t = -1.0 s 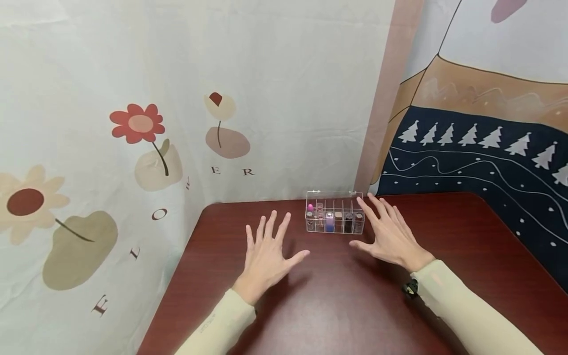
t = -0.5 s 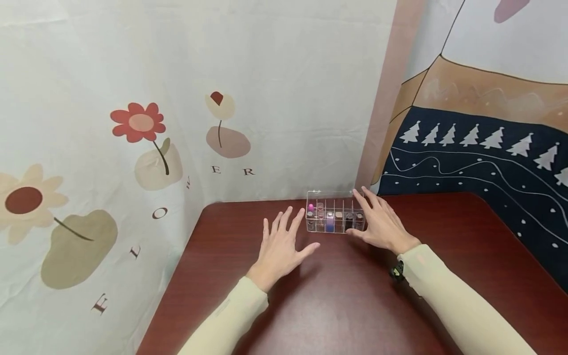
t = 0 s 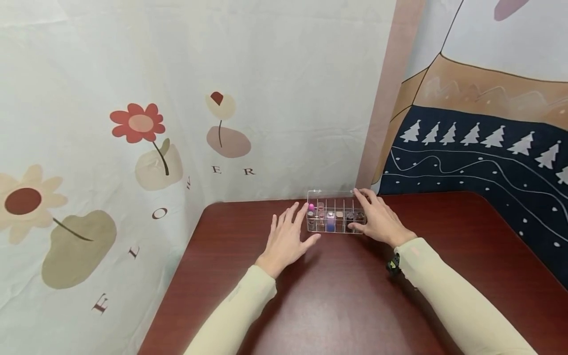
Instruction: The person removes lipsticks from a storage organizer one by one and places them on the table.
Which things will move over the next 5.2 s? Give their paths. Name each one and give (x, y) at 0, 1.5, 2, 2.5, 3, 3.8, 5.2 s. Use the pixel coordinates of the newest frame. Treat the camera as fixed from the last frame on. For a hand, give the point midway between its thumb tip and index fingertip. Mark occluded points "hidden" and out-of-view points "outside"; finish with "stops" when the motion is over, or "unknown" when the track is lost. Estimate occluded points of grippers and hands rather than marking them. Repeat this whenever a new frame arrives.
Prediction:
clear acrylic lipstick organizer: (335, 214) (334, 229) (334, 239) (335, 248) (338, 256) stops
translucent rose-gold lipstick: (321, 207) (318, 224) (317, 233) (318, 242) (320, 251) stops
bright pink lipstick: (311, 208) (307, 224) (306, 234) (306, 243) (309, 252) stops
silver-capped lipstick: (311, 217) (306, 233) (305, 242) (306, 253) (309, 262) (311, 267) (311, 267)
left hand: (306, 219) (307, 223) (305, 232) (306, 242) (309, 251) (312, 250) (317, 252)
right hand: (345, 208) (343, 222) (343, 231) (346, 239) (349, 249) stops

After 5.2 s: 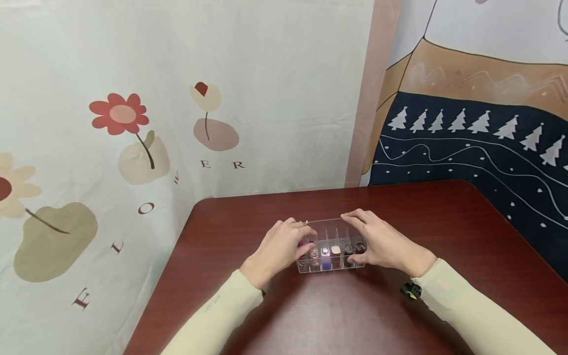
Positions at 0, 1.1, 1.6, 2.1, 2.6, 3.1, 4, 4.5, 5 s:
translucent rose-gold lipstick: (311, 243) (311, 241) (309, 239) (307, 235) (301, 230) (293, 225) (283, 227) (283, 232) (283, 236)
left hand: (307, 242) (306, 239) (303, 233) (299, 227) (293, 222) (284, 217) (273, 216) (275, 222) (275, 227)

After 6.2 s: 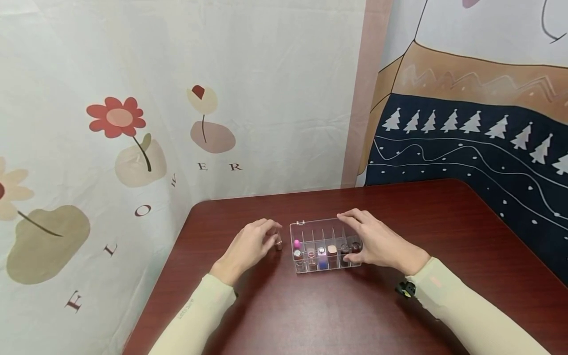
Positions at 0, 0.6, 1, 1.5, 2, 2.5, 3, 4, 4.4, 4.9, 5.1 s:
left hand: (270, 234) (273, 230) (280, 232) (290, 241) (290, 245) (289, 245) (288, 245) (289, 237) stops

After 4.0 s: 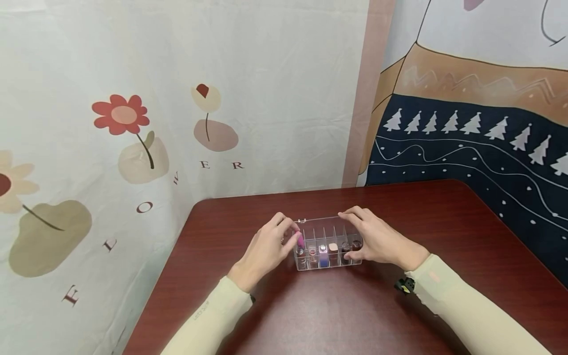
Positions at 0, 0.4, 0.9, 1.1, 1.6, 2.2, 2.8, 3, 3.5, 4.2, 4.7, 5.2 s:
bright pink lipstick: (300, 240) (299, 240) (299, 239) (299, 238) (295, 234) (285, 230) (274, 236) (271, 235) stops
left hand: (290, 235) (290, 234) (289, 233) (288, 232) (283, 230) (273, 227) (261, 231) (258, 231) stops

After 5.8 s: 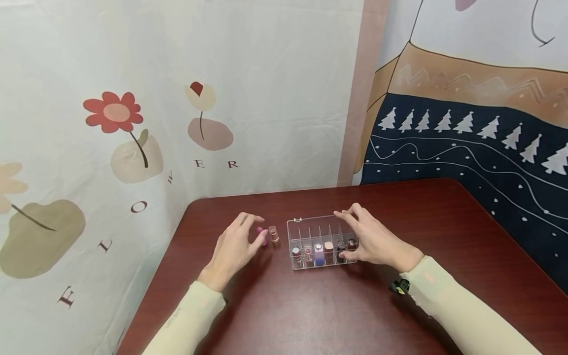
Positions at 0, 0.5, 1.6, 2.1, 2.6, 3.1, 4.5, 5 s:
silver-capped lipstick: (296, 253) (296, 253) (296, 253) (296, 250) (295, 250) (296, 250) (293, 245) (287, 242)
left hand: (256, 227) (267, 233) (290, 248) (291, 250) (291, 250) (292, 251) (285, 239) (276, 235)

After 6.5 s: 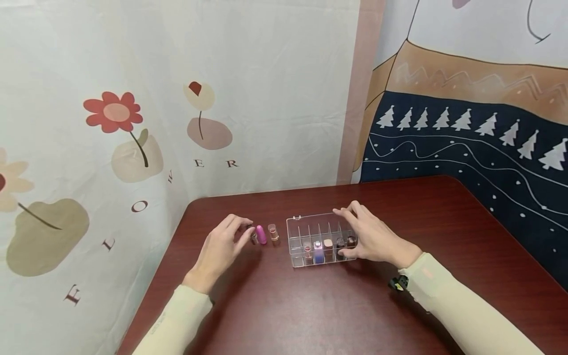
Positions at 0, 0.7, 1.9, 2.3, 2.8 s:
left hand: (243, 228) (242, 228) (243, 228) (244, 226) (262, 230)

